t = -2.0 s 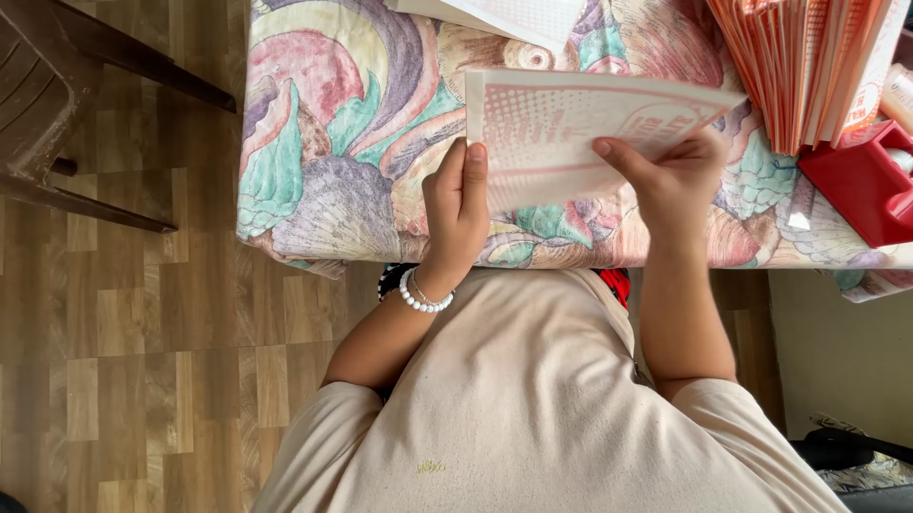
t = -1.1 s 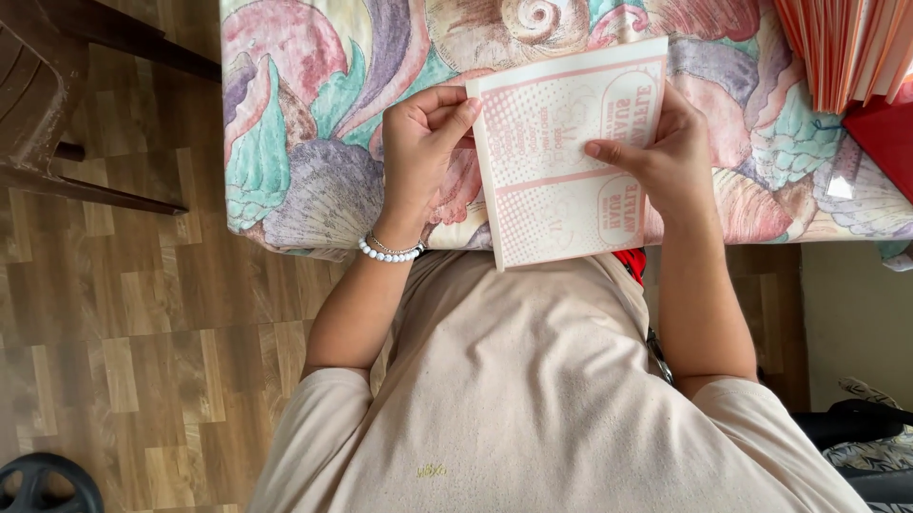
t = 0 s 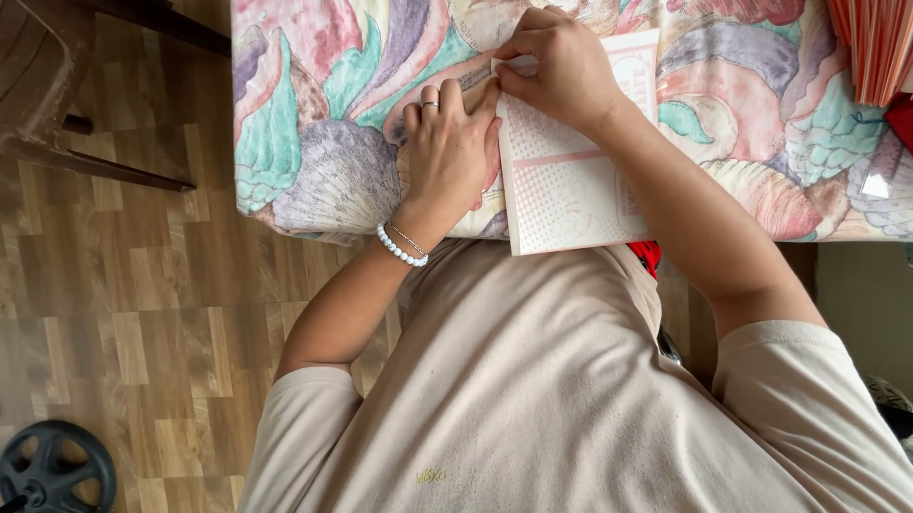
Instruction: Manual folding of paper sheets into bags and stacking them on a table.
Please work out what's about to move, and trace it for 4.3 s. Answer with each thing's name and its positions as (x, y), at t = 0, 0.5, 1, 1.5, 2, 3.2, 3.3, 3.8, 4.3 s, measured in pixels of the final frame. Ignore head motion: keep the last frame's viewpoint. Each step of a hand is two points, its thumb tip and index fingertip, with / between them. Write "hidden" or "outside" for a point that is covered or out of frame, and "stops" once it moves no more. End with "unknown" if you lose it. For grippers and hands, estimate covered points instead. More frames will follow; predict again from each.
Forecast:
orange-printed Waffle Haus paper bag sheets: (568, 160) (569, 160) (575, 158) (576, 158) (578, 154) (588, 148) stops
left hand: (497, 120)/(495, 85) (498, 128)/(491, 87) (500, 129)/(491, 78) (491, 126)/(501, 85) (499, 113)/(511, 62) (505, 100)/(533, 56) (511, 98)/(545, 47) (517, 92)/(542, 58) (522, 99)/(549, 53)
right hand: (505, 65)/(500, 59) (502, 69)/(500, 67) (515, 78)/(504, 77) (519, 63)/(524, 65) (549, 61)/(561, 72) (601, 49)/(616, 62) (605, 47)/(619, 62) (613, 61)/(562, 53) (652, 66)/(622, 46)

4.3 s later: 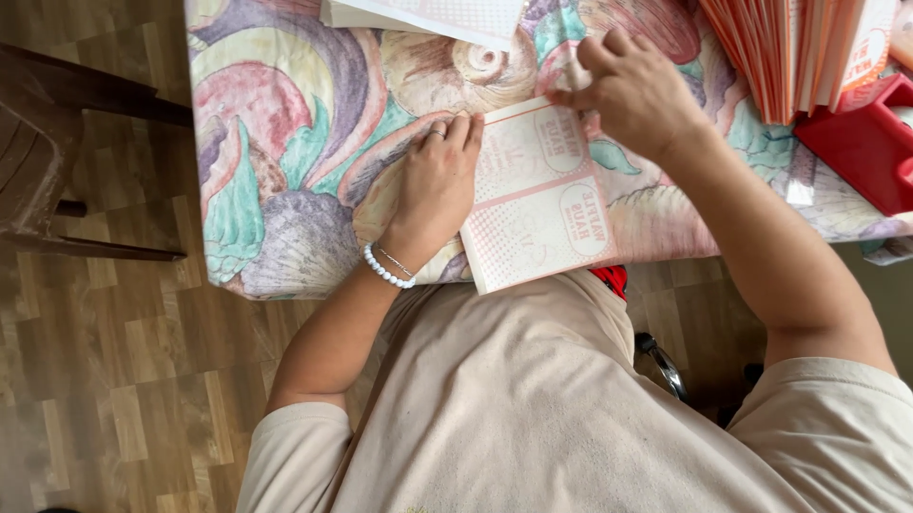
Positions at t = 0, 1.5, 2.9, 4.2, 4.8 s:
orange-printed Waffle Haus paper bag sheets: (534, 190) (533, 137) (518, 277) (523, 250) (516, 266)
left hand: (460, 155)/(477, 113) (435, 172)/(457, 152) (447, 206)/(464, 230) (472, 228)/(476, 206) (473, 237)/(480, 217)
right hand: (574, 112)/(546, 98) (575, 132)/(621, 95) (708, 201)/(734, 46) (580, 211)/(595, 172) (567, 215)/(588, 197)

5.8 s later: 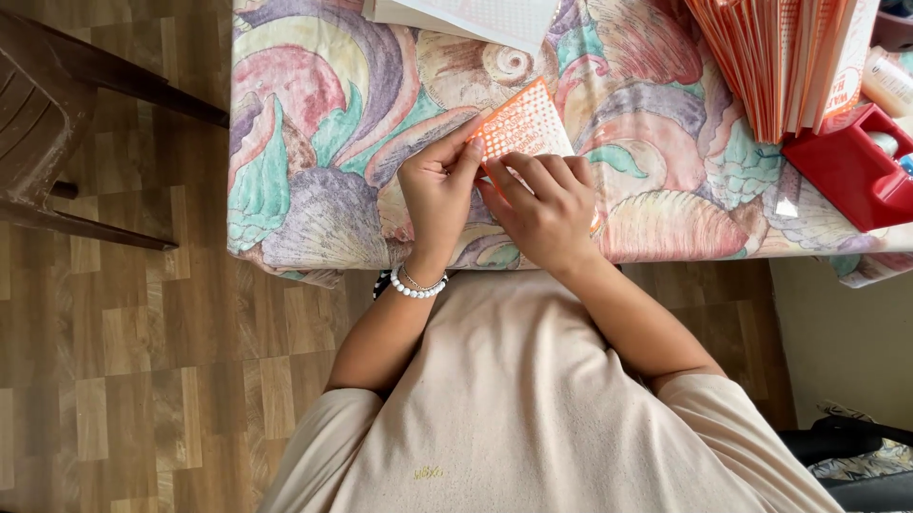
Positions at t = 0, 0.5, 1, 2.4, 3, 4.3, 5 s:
orange-printed Waffle Haus paper bag sheets: (534, 143) (550, 169) (550, 167) (545, 171) (545, 165) (862, 32) (856, 25)
left hand: (472, 143)/(476, 118) (496, 201)/(509, 166) (503, 212)/(505, 169) (505, 216)/(503, 169) (504, 217)/(499, 159) (508, 208)/(468, 118) (492, 186)/(447, 104)
right hand: (487, 176)/(490, 163) (521, 213)/(520, 212) (537, 206)/(534, 206) (568, 146)/(569, 119) (517, 176)/(517, 134) outside (459, 49)/outside

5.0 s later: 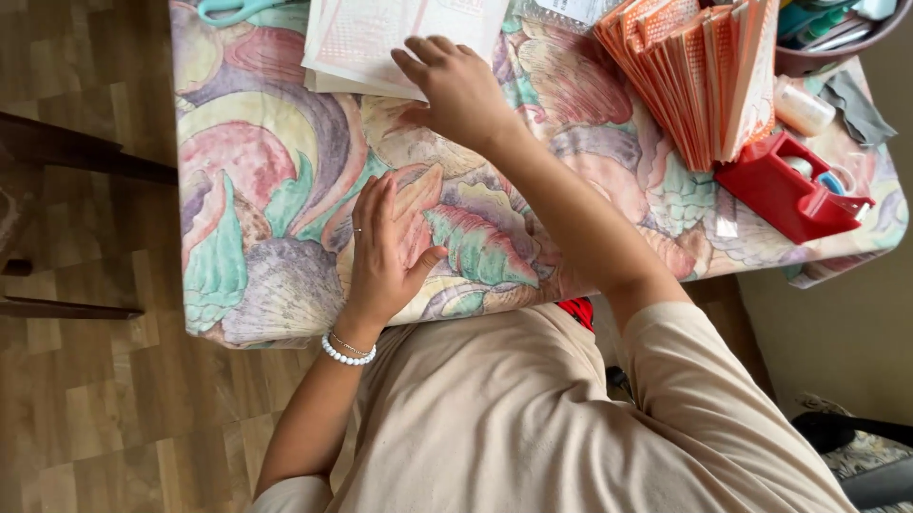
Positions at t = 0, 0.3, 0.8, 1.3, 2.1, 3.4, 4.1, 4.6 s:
orange-printed Waffle Haus paper bag sheets: (399, 31) (399, 19) outside (419, 22) (427, 16) (463, 191) (452, 132) (455, 142)
left hand: (445, 254)/(392, 182) (422, 193)/(391, 149) (416, 65)/(397, 84) (415, 49)/(411, 51) (427, 44)/(412, 54) (419, 168)/(421, 166) (367, 150)/(367, 154) (367, 163)/(374, 166)
right hand: (403, 119)/(392, 52) (437, 13)/(429, 29) (459, 3)/(457, 6) (432, 59)/(450, 42) (452, 24)/(453, 28) (541, 153)/(536, 151) (498, 150)/(524, 109) (507, 139)/(530, 109)

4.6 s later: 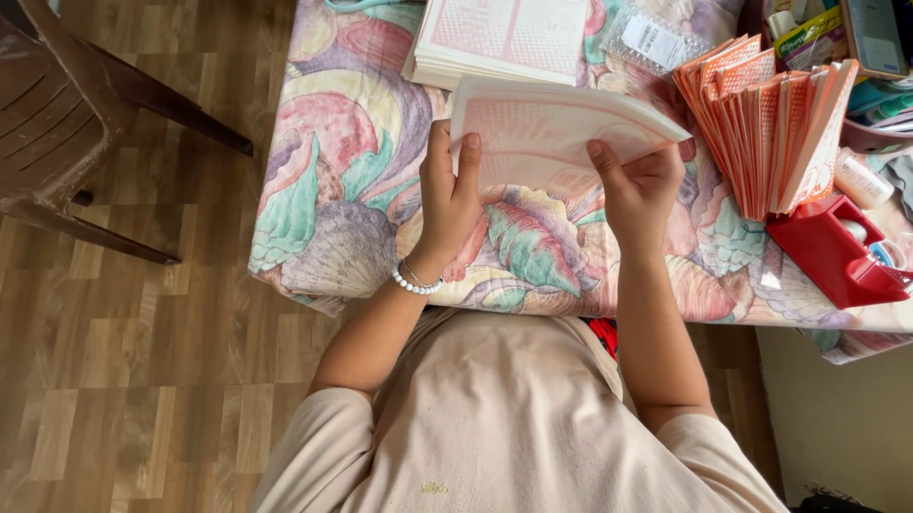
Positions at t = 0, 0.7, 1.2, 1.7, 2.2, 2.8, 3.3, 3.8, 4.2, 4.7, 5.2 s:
orange-printed Waffle Haus paper bag sheets: (549, 135) (536, 150) (541, 149) (566, 171) (539, 157) (539, 164) (539, 168) (536, 164) (536, 173) (551, 246) (547, 244)
left hand: (470, 137)/(473, 143) (473, 150)/(479, 152) (467, 154)/(472, 158) (519, 126)/(529, 131) (466, 152)/(443, 109) (453, 154)/(467, 152) (455, 161)/(468, 158) (457, 154)/(464, 164) (460, 164)/(459, 184) (475, 187)/(485, 177) (473, 188)/(485, 183)
right hand: (595, 143)/(622, 120) (583, 152)/(637, 101) (589, 154)/(638, 105) (561, 140)/(621, 47) (590, 153)/(608, 167) (586, 166)/(606, 167) (586, 172)/(603, 171) (597, 157)/(667, 107) (575, 126)/(581, 135) (564, 171)/(563, 172) (555, 181)/(554, 178)

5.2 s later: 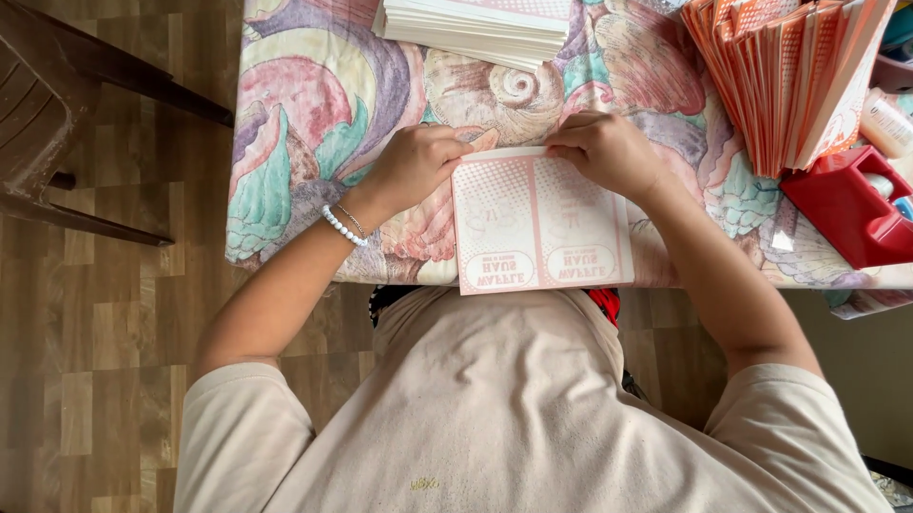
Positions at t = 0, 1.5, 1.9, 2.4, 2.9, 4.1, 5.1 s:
orange-printed Waffle Haus paper bag sheets: (539, 219) (530, 163) (543, 155) (535, 160) (535, 163) (539, 209) (540, 213)
left hand: (457, 161)/(470, 155) (453, 124)/(465, 129) (430, 138)/(448, 141) (435, 149)/(446, 149) (438, 146)/(442, 166) (454, 155)/(471, 137) (455, 150)/(465, 156)
right hand: (546, 149)/(546, 146) (626, 140)/(653, 106) (647, 142)/(660, 132) (630, 159)/(642, 151) (582, 155)/(612, 114) (546, 136)/(542, 134) (564, 148)/(520, 144)

